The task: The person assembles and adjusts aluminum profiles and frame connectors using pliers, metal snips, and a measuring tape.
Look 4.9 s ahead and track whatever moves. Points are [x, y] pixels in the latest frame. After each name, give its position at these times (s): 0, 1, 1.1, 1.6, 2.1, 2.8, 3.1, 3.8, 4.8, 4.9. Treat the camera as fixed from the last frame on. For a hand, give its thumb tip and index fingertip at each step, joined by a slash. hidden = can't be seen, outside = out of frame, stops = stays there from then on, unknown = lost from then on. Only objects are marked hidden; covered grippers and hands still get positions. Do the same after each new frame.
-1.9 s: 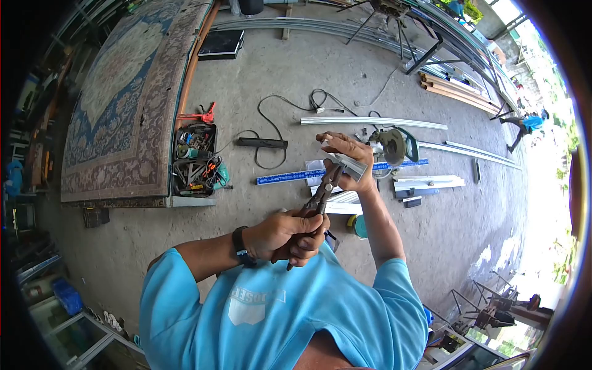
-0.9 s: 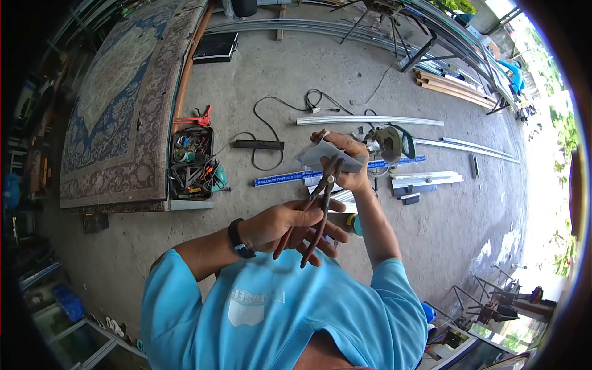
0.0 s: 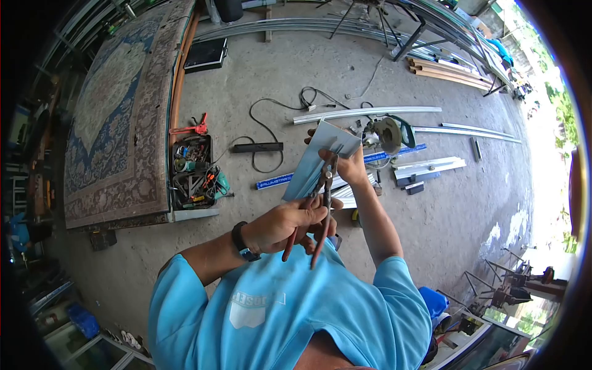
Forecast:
left hand: [321, 207]/[338, 208] [314, 208]/[328, 209] [318, 208]/[331, 211] [316, 202]/[332, 218] [315, 199]/[331, 214] [323, 210]/[326, 223] [322, 227]/[344, 226] [321, 213]/[335, 224] [324, 209]/[322, 228] [324, 208]/[329, 226]
right hand: [321, 154]/[321, 131] [319, 162]/[318, 135] [318, 163]/[317, 137] [321, 164]/[319, 141] [321, 161]/[319, 139] [319, 160]/[317, 136] [317, 159]/[314, 134] [318, 167]/[317, 141] [312, 160]/[311, 143] [312, 161]/[311, 142]

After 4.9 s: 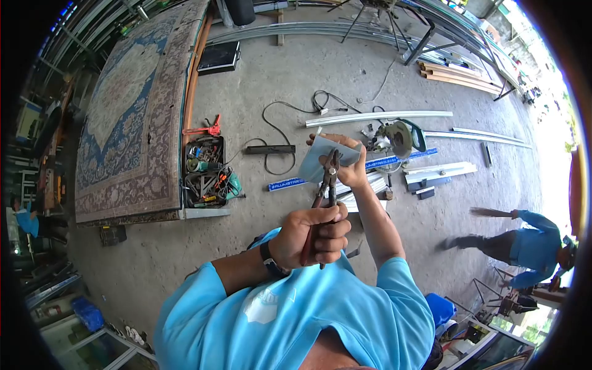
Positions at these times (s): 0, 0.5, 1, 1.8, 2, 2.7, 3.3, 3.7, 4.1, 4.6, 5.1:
red-handled pliers: [326, 200] [325, 203] [320, 198] [350, 185] [346, 183] [336, 178] hidden hidden hidden hidden hidden
flat aluminum profile with blue tape: [324, 159] [322, 164] [379, 172] [426, 208] [417, 211] [406, 213] [408, 212] [428, 197] [457, 183] [474, 206] [465, 219]
ribbed aluminum profile with white label: [351, 197] [351, 197] [351, 197] [351, 197] [351, 197] [360, 200] [357, 192] [355, 178] [374, 201] [374, 141] [367, 152]
left hand: [332, 201]/[337, 219] [330, 218]/[355, 218] [322, 211]/[328, 211] [348, 192]/[345, 183] [344, 189]/[344, 179] [354, 193]/[355, 188] [360, 185]/[360, 179] [372, 167]/[373, 159] [403, 181]/[400, 171] [433, 153]/[443, 133] [445, 159]/[448, 139]
right hand: [322, 159]/[321, 140] [323, 161]/[321, 140] [394, 166]/[396, 160] [439, 207]/[440, 211] [433, 209]/[433, 214] [422, 208]/[424, 214] [414, 212]/[419, 214] [432, 197]/[434, 199] [455, 183]/[459, 182] [471, 177]/[472, 155] [456, 180]/[450, 166]

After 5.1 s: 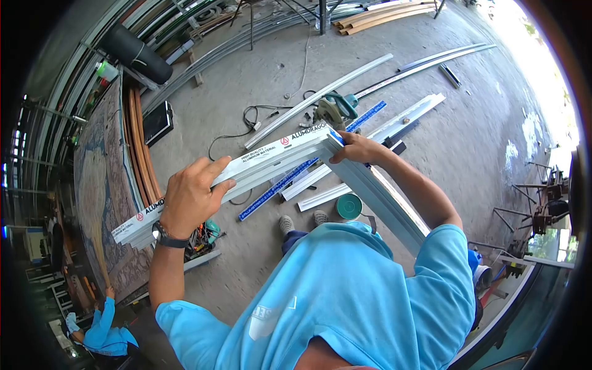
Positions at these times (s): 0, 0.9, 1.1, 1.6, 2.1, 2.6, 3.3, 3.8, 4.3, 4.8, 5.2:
flat aluminum profile with blue tape: [379, 196] [369, 198] [367, 201] [362, 211] [360, 211] [361, 212] [361, 216] [357, 220] stops
ribbed aluminum profile with white label: [231, 183] [204, 194] [196, 194] [196, 189] [194, 189] [194, 188] [209, 186] [210, 192] [208, 196] [208, 200] [207, 205]
left hand: [231, 183]/[226, 159] [231, 176]/[226, 161] [232, 175]/[224, 167] [231, 175]/[227, 167] [231, 177]/[225, 166] [231, 177]/[227, 166] [238, 178]/[235, 169] [244, 182]/[238, 176] [243, 185]/[237, 179] [244, 186]/[235, 182] [249, 196]/[239, 182]
right hand: [334, 161]/[332, 142] [326, 171]/[323, 156] [324, 176]/[320, 164] [317, 192]/[316, 182] [317, 194]/[317, 187] [319, 196]/[318, 189] [317, 190]/[319, 191] [319, 183]/[307, 184] [322, 189]/[304, 186] [324, 190]/[306, 183] [326, 189]/[311, 181]

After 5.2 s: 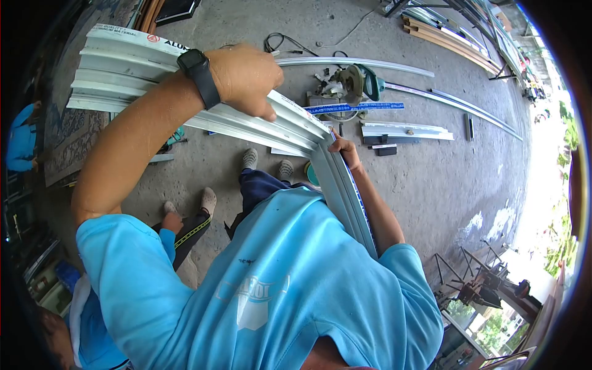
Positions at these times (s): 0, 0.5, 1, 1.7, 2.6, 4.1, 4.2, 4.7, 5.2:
flat aluminum profile with blue tape: [346, 197] [368, 196] [391, 203] [373, 188] [369, 218] [362, 196] [357, 204] [368, 223] [361, 222]
ribbed aluminum profile with white label: [208, 97] [260, 114] [304, 132] [329, 149] [282, 186] [300, 183] [295, 195] [293, 200] [277, 186]
left hand: [265, 111]/[260, 90] [285, 122]/[302, 102] [321, 164]/[364, 123] [302, 184]/[358, 151] [329, 179]/[331, 173] [338, 189]/[345, 171] [340, 181]/[339, 183] [344, 174]/[337, 191] [344, 165]/[335, 172]
right hand: [333, 150]/[321, 133] [358, 143]/[358, 120] [380, 169]/[394, 117] [354, 199]/[374, 155] [363, 155]/[337, 177] [345, 228]/[359, 168] [343, 234]/[355, 172] [339, 222]/[352, 170] [340, 201]/[350, 164]

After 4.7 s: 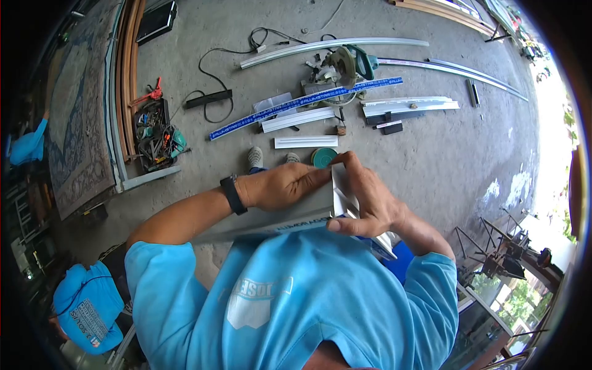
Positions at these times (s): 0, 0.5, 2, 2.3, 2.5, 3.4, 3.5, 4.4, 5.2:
flat aluminum profile with blue tape: [361, 222] [356, 219] [364, 215] [362, 212] [358, 215] [338, 157] [334, 156] [301, 167] [191, 147]
ribbed aluminum profile with white label: [264, 217] [254, 199] [226, 198] [246, 194] [248, 197] [286, 121] [287, 124] [276, 122] [276, 122]
left hand: [327, 173]/[327, 189] [329, 162]/[325, 168] [299, 183]/[311, 159] [309, 177]/[312, 141] [311, 172]/[311, 141] [258, 113]/[257, 115] [256, 119]/[256, 122] [274, 149]/[276, 150] [174, 142]/[175, 145]
right hand: [328, 225]/[339, 166] [328, 201]/[340, 157] [325, 140]/[306, 171] [327, 137]/[306, 166] [322, 140]/[306, 163] [354, 131]/[332, 135] [351, 133]/[331, 137] [299, 128]/[286, 143] [186, 126]/[192, 141]

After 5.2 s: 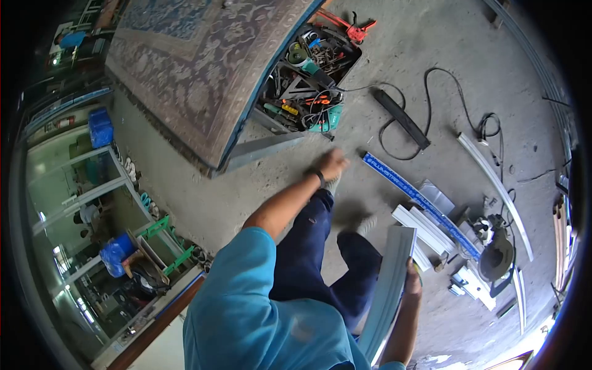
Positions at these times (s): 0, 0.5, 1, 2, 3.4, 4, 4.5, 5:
flat aluminum profile with blue tape: [389, 291] [418, 206] [429, 192] [420, 197] [412, 194] [408, 196] [396, 196] [395, 198]
green-handled metal snips: hidden hidden [319, 84] [376, 135] [376, 163] [377, 162] [371, 161] [370, 162]
left hand: [348, 163]/[344, 162] [276, 117]/[278, 108] [304, 88]/[306, 80] [368, 159]/[373, 144] [361, 178]/[372, 163] [359, 174]/[370, 158] [355, 171]/[362, 160] [354, 170]/[359, 161]
right hand: [414, 260]/[390, 258] [439, 191]/[419, 190] [447, 178]/[431, 172] [443, 187]/[423, 173] [427, 180]/[415, 167] [412, 180]/[411, 167] [391, 184]/[401, 167] [388, 189]/[399, 167]

